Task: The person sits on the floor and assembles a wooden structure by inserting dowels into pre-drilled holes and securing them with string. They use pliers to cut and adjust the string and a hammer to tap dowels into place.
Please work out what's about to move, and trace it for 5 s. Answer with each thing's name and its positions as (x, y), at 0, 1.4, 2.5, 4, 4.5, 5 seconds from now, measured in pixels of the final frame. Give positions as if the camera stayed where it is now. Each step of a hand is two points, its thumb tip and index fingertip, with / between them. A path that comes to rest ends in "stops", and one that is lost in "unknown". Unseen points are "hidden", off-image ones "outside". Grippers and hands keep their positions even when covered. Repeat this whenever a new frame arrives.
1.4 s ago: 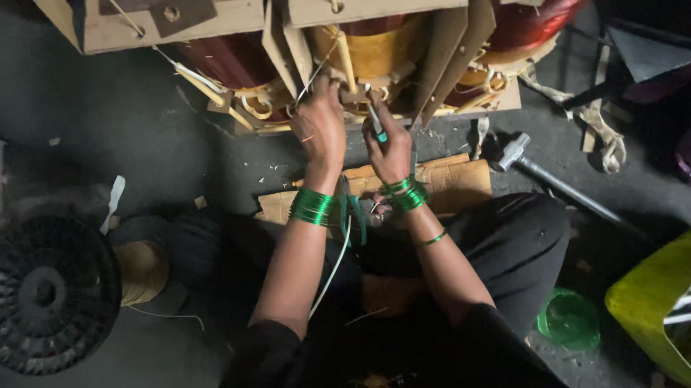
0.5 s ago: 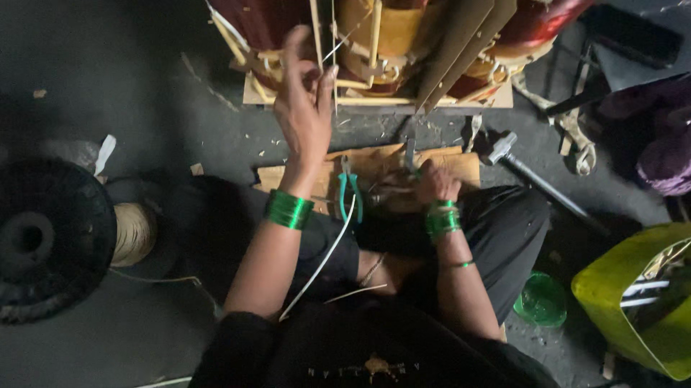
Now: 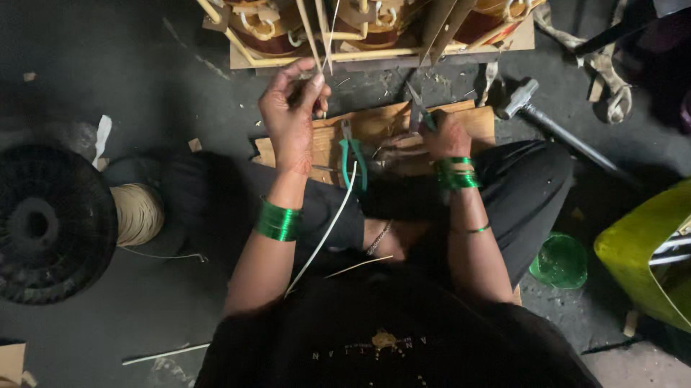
teal-handled long-nose pliers: (420, 111) (392, 119) (441, 113) stops
long white insulating sleeve: (325, 234) (325, 234) (291, 176) (309, 194) hidden hidden
short white sleeve piece: hidden hidden hidden (329, 121) (388, 38) (365, 8)
thin metal coil lead wire: (331, 32) hidden (289, 53) (289, 53) (289, 53) hidden
left hand: (321, 79)/(317, 72) (312, 152)/(297, 146) (305, 140)/(315, 122) (334, 154)/(338, 133) (341, 80)/(349, 67) (319, 37)/(330, 10)
right hand: (416, 126)/(430, 117) (397, 137)/(412, 131) (352, 161)/(355, 158) (355, 163)/(353, 138) (387, 52)/(386, 47) (368, 20)/(364, 9)

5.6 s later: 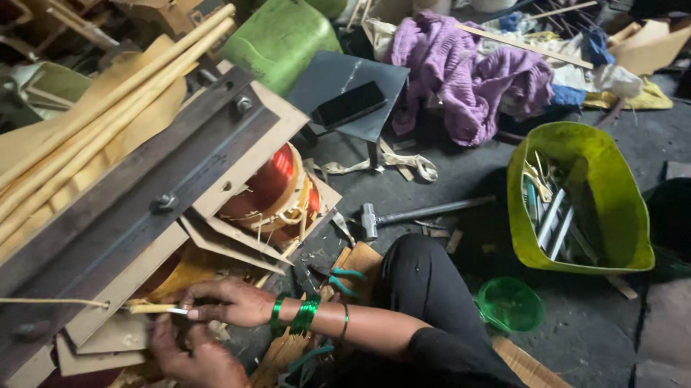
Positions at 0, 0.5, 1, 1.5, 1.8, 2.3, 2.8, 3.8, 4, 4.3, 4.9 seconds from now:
short white sleeve piece: (179, 311) (158, 303) (184, 290) (207, 269) (229, 263) (264, 293) (258, 336) (249, 327) (247, 314) (258, 306) (222, 291)
thin metal coil lead wire: hidden hidden hidden hidden hidden (215, 311) (222, 324) (210, 306) (216, 285) (220, 290) (210, 290)
left hand: (197, 320)/(170, 311) (181, 301)/(161, 290) (217, 302)/(194, 286) (215, 308)/(174, 303) (198, 332)/(184, 317) (210, 309)/(214, 295) (207, 321)/(209, 304) (215, 310)/(216, 296) (214, 303)/(214, 288) (212, 284)/(217, 273) (205, 292)/(212, 281)
right hand: (191, 318)/(186, 312) (176, 307)/(175, 300) (195, 297)/(196, 288) (219, 270)/(214, 271) (239, 270)/(240, 267) (271, 306)/(268, 297) (266, 347)/(255, 334) (256, 335)/(248, 323) (256, 324)/(253, 317) (265, 315)/(263, 313) (237, 294)/(239, 296)

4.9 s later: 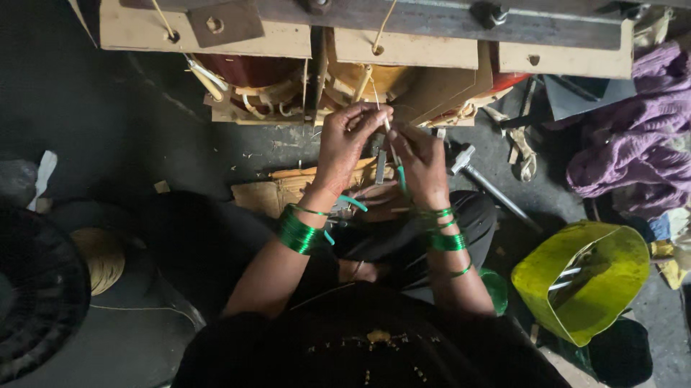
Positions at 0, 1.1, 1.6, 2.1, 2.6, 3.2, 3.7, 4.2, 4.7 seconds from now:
short white sleeve piece: (387, 123) (374, 82) (376, 78) hidden hidden hidden hidden (375, 61) (376, 65)
thin metal coil lead wire: (383, 114) (387, 112) (389, 110) (365, 85) (353, 79) (339, 72) (334, 69) hidden hidden
left hand: (384, 114)/(390, 109) (389, 94)/(383, 96) (383, 96)/(391, 97) (374, 105)/(373, 101) (338, 81)/(335, 64) (359, 100)/(342, 69) (370, 91)/(353, 56) (378, 67)/(371, 60) (381, 71)/(367, 59)
right hand: (391, 136)/(385, 136) (396, 130)/(399, 126) (400, 129)/(402, 134) (384, 103)/(381, 86) (376, 74)/(379, 63) (376, 67)/(381, 64) (375, 66)/(381, 58) (387, 67)/(392, 59) (397, 71)/(407, 78)

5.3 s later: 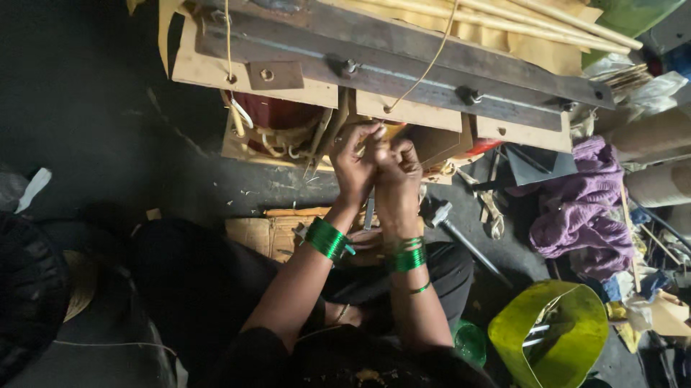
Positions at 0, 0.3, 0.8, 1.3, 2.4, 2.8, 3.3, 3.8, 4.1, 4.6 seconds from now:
short white sleeve piece: (381, 133) (379, 130) (375, 127) hidden hidden (368, 129) (372, 128) (376, 127) (373, 134) (370, 129)
left hand: (378, 136)/(376, 127) (369, 124)/(368, 121) (372, 127)/(372, 118) (380, 134)/(374, 122) (371, 139)/(365, 125) (367, 133)/(356, 127) (354, 125)/(348, 114) (371, 133)/(367, 123) (373, 134)/(366, 131) (360, 120)/(353, 116)
right hand: (378, 152)/(391, 151) (386, 134)/(389, 127) (382, 132)/(387, 127) (394, 122)/(404, 117) (388, 131)/(392, 122) (375, 143)/(391, 157) (385, 135)/(385, 128) (382, 128)/(391, 125) (374, 155)/(390, 161) (386, 134)/(385, 128)

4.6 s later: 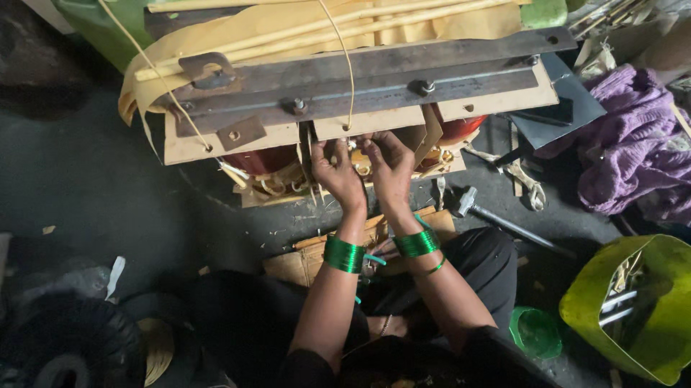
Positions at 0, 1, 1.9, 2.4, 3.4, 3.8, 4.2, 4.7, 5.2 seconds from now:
short white sleeve piece: (352, 143) (349, 143) hidden hidden (334, 145) hidden hidden hidden hidden
left hand: (341, 139)/(334, 136) (338, 139)/(337, 137) (327, 146)/(328, 143) (322, 138)/(319, 132) (320, 137)/(321, 139) (316, 141)/(318, 133) (331, 141)/(330, 136) (317, 141)/(312, 137) (316, 142)/(322, 134)
right hand: (367, 142)/(365, 138) (369, 144)/(369, 139) (336, 160)/(354, 163) (347, 144)/(351, 132) (357, 144)/(358, 141) (339, 143)/(345, 130) (345, 139)/(351, 127) (333, 150)/(343, 151) (344, 153)/(343, 145)

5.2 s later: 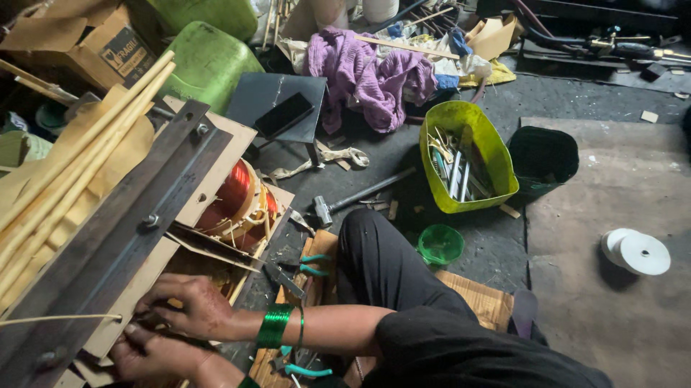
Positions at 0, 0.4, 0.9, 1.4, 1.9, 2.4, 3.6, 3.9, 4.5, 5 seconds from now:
teal-handled long-nose pliers: (303, 265) (303, 265) (303, 265) (303, 265) (303, 265) (303, 265) (303, 265) (301, 266) (281, 293) (178, 295)
short white sleeve piece: hidden hidden hidden hidden (148, 317) (143, 322) (159, 309) (163, 305) (165, 299) (181, 301)
left hand: (134, 327)/(136, 313) (133, 328)/(151, 326) (132, 325)/(131, 323) (134, 328)/(130, 325) (133, 328)/(129, 327) (140, 323)/(134, 324) (160, 314)/(147, 319) (153, 314)/(152, 311) (159, 307)/(157, 300) (179, 307)/(179, 306)
right hand: (155, 317)/(146, 313) (163, 318)/(158, 312) (156, 318)/(151, 311) (156, 322)/(150, 313) (188, 344)/(164, 335) (326, 324)/(316, 311) (308, 317)/(302, 312) (307, 263)/(302, 248) (298, 292)/(300, 305) (212, 289)/(233, 310)

